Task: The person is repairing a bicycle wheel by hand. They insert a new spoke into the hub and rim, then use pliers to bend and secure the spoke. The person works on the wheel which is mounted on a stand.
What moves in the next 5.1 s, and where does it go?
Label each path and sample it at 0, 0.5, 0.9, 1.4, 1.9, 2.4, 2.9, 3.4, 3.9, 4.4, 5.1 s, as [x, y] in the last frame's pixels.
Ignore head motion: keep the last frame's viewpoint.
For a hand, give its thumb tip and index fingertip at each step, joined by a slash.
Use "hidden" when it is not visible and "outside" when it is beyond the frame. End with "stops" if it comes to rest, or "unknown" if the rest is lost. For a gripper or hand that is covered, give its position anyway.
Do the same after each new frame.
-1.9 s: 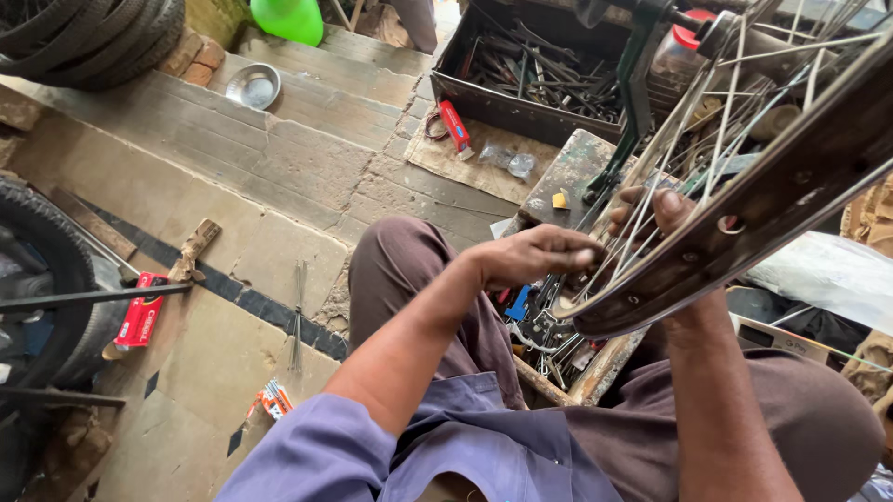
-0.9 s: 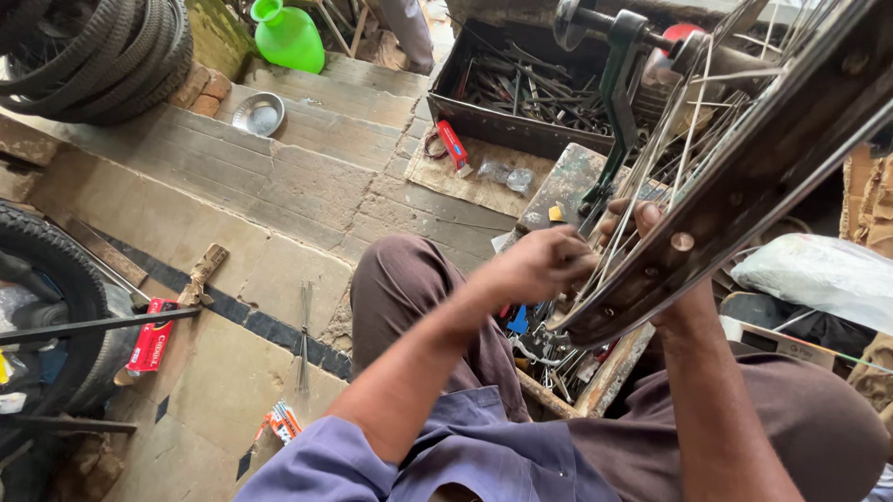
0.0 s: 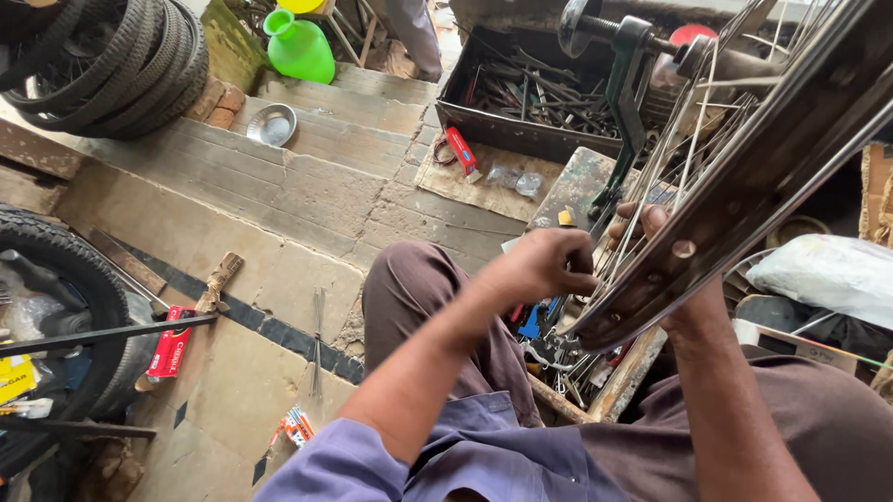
spoked metal bicycle wheel: [719, 181] [730, 164] [698, 153] [666, 165] [632, 190] [560, 201] [601, 210] [699, 183] [738, 148] [739, 141] [705, 194]
left hand: [598, 286]/[595, 267] [593, 288]/[594, 271] [590, 287]/[598, 263] [590, 274]/[600, 266] [584, 287]/[601, 269] [544, 278]/[557, 266] [590, 303]/[606, 282] [582, 296]/[593, 281] [583, 293]/[609, 282] [579, 292]/[596, 283] [586, 291]/[604, 276]
right hand: [657, 208]/[626, 207] [643, 219]/[624, 207] [665, 222]/[630, 223] [662, 222]/[622, 222] [658, 224]/[622, 216] [639, 218]/[619, 234] [654, 228]/[625, 241] [655, 224]/[631, 215] [716, 220]/[633, 205] [680, 210]/[643, 213] [731, 202]/[658, 207]

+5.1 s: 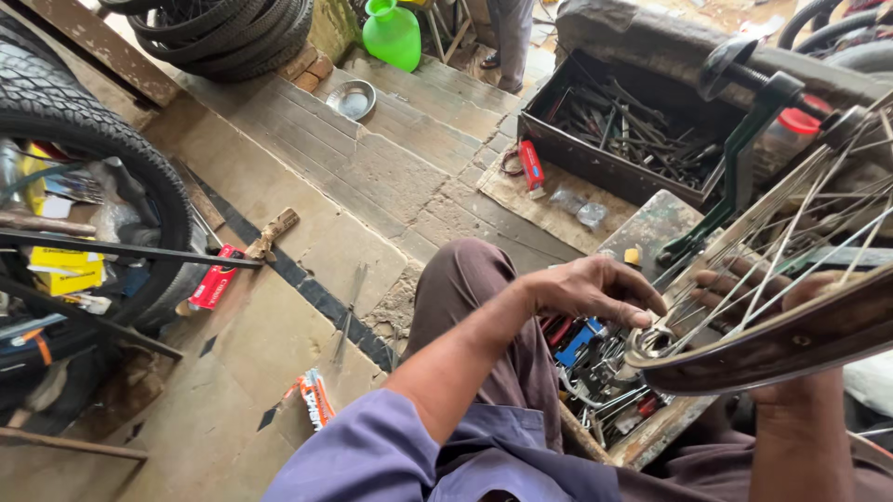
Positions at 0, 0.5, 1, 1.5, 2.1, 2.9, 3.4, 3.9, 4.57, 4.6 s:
spoked metal bicycle wheel: [795, 265] [781, 283] [780, 288] [793, 274] [867, 247] [872, 233] [859, 243] [866, 235] [823, 263] [818, 264]
small round metal spoke wrench: [652, 339] [673, 347] hidden hidden hidden hidden hidden hidden hidden hidden
left hand: [646, 327]/[663, 318] [663, 313]/[699, 315] [680, 348]/[681, 329] [670, 339]/[685, 305] [657, 337]/[666, 316] [671, 339]/[689, 300] [648, 334]/[662, 311] [651, 330]/[666, 328] [649, 327]/[684, 328] [651, 337]/[682, 334]
right hand: [826, 279]/[737, 266] [854, 284]/[765, 267] [835, 278]/[742, 268] [807, 283]/[730, 275] [828, 304]/[719, 262] [842, 290]/[720, 257] [811, 296]/[713, 263] [872, 300]/[749, 263] outside/[762, 264] outside/[750, 265]

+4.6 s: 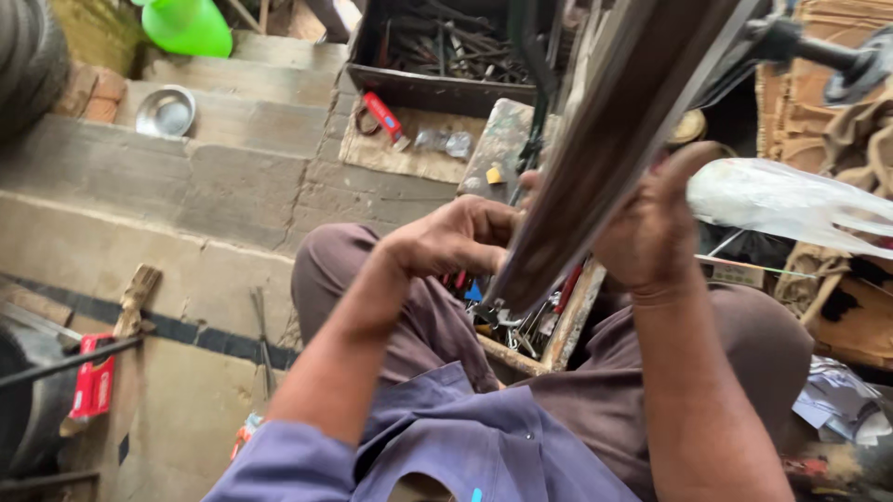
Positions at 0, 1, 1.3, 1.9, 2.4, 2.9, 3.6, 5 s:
spoked metal bicycle wheel: [614, 139] [537, 149] [560, 154] [533, 155] [585, 142] [585, 155] [562, 179] [498, 173]
left hand: [516, 268]/[545, 250] [527, 267]/[543, 229] [501, 283]/[507, 274] [505, 275]/[522, 249] [468, 258]/[527, 238] [517, 269]/[525, 264] [492, 257]/[533, 220] [489, 244]/[498, 222]
right hand: [709, 158]/[566, 163] [672, 160]/[554, 191] [700, 153]/[556, 187] [677, 149]/[543, 175] [734, 161]/[583, 197] [653, 156]/[573, 143] [694, 170]/[570, 191] [647, 154]/[548, 161]

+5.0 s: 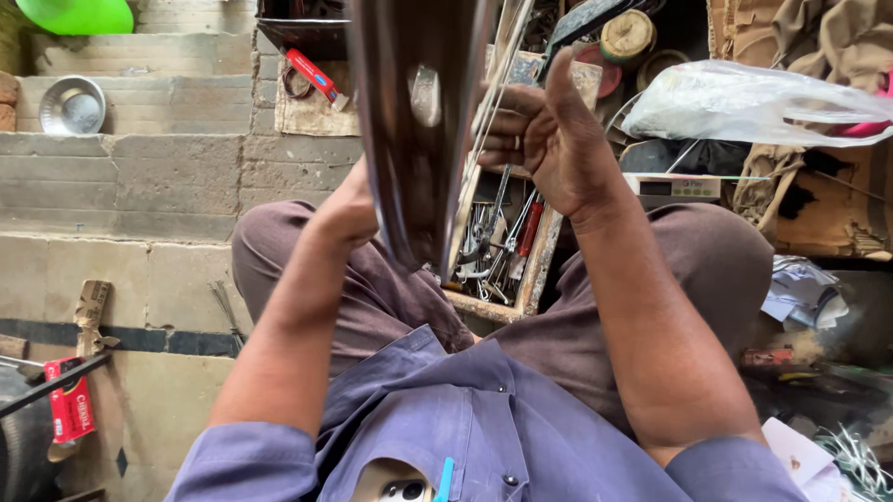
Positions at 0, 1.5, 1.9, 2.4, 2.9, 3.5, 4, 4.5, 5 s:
spoked metal bicycle wheel: [426, 119] [357, 76] [354, 69] [366, 70] [352, 86] [351, 104] [361, 113] [359, 111] [387, 119]
small round metal spoke wrench: hidden [448, 208] [452, 204] [457, 200] [462, 195] [505, 166] [484, 178] [465, 189] [489, 168]
left hand: [429, 201]/[436, 175] [449, 136]/[460, 116] [429, 120]/[461, 120] [430, 135]/[466, 143] [460, 148]/[468, 125] [475, 168]/[478, 145] [458, 163]/[467, 145] [462, 164]/[440, 156] [467, 170]/[444, 143]
right hand: [575, 69]/[474, 96] [446, 210]/[463, 197] [452, 194]/[451, 141] [443, 194]/[454, 158] [468, 190]/[475, 170] [512, 171]/[509, 151] [466, 191]/[468, 179] [495, 181]/[481, 173] [457, 205]/[467, 189]

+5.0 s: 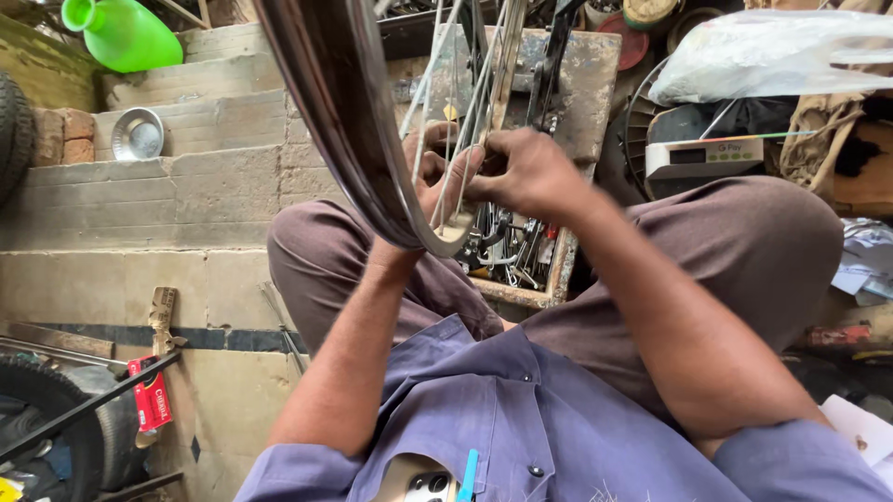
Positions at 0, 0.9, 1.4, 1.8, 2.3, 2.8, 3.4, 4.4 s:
spoked metal bicycle wheel: [391, 112] [367, 97] [368, 96] [395, 66] [374, 33] [395, 49] outside outside
small round metal spoke wrench: [497, 151] [549, 93] [480, 164] hidden hidden hidden hidden [568, 99]
left hand: [472, 155]/[449, 130] [469, 124]/[487, 115] [455, 151]/[457, 129] [455, 191]/[446, 143] [458, 180]/[431, 132] [429, 186]/[413, 152] [334, 337]/[297, 305] outside
right hand: [466, 192]/[476, 175] [541, 83]/[530, 75] [480, 164]/[470, 151] [469, 197]/[471, 163] [462, 189]/[454, 162] [479, 174]/[465, 155] [506, 168]/[501, 166] [572, 89]/[572, 74]

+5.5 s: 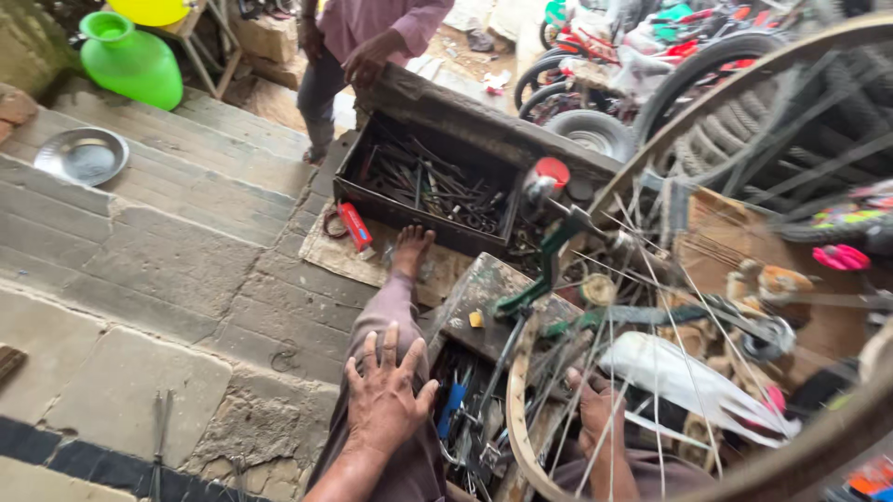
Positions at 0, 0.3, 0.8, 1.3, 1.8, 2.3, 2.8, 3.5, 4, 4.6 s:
spoked metal bicycle wheel: [698, 272] [698, 272] [698, 272] [698, 272] [698, 272] [653, 336] [743, 354] [757, 368] [688, 347] [711, 386]
left hand: [434, 384]/[420, 333] [439, 381]/[427, 331] [439, 374]/[438, 325] [430, 381]/[426, 336] [471, 371]/[450, 338] [526, 371]/[524, 330] [562, 381]/[551, 370] [557, 382]/[552, 374] [535, 388]/[522, 363] [528, 402]/[527, 377]
right hand: [570, 373]/[574, 367] [571, 377]/[575, 375] [563, 382]/[562, 377] [586, 376]/[586, 370] [551, 378]/[551, 375] [550, 377]/[550, 359] [550, 370]/[552, 338] [546, 373]/[542, 341] [538, 371]/[543, 342] [587, 363]/[581, 359]

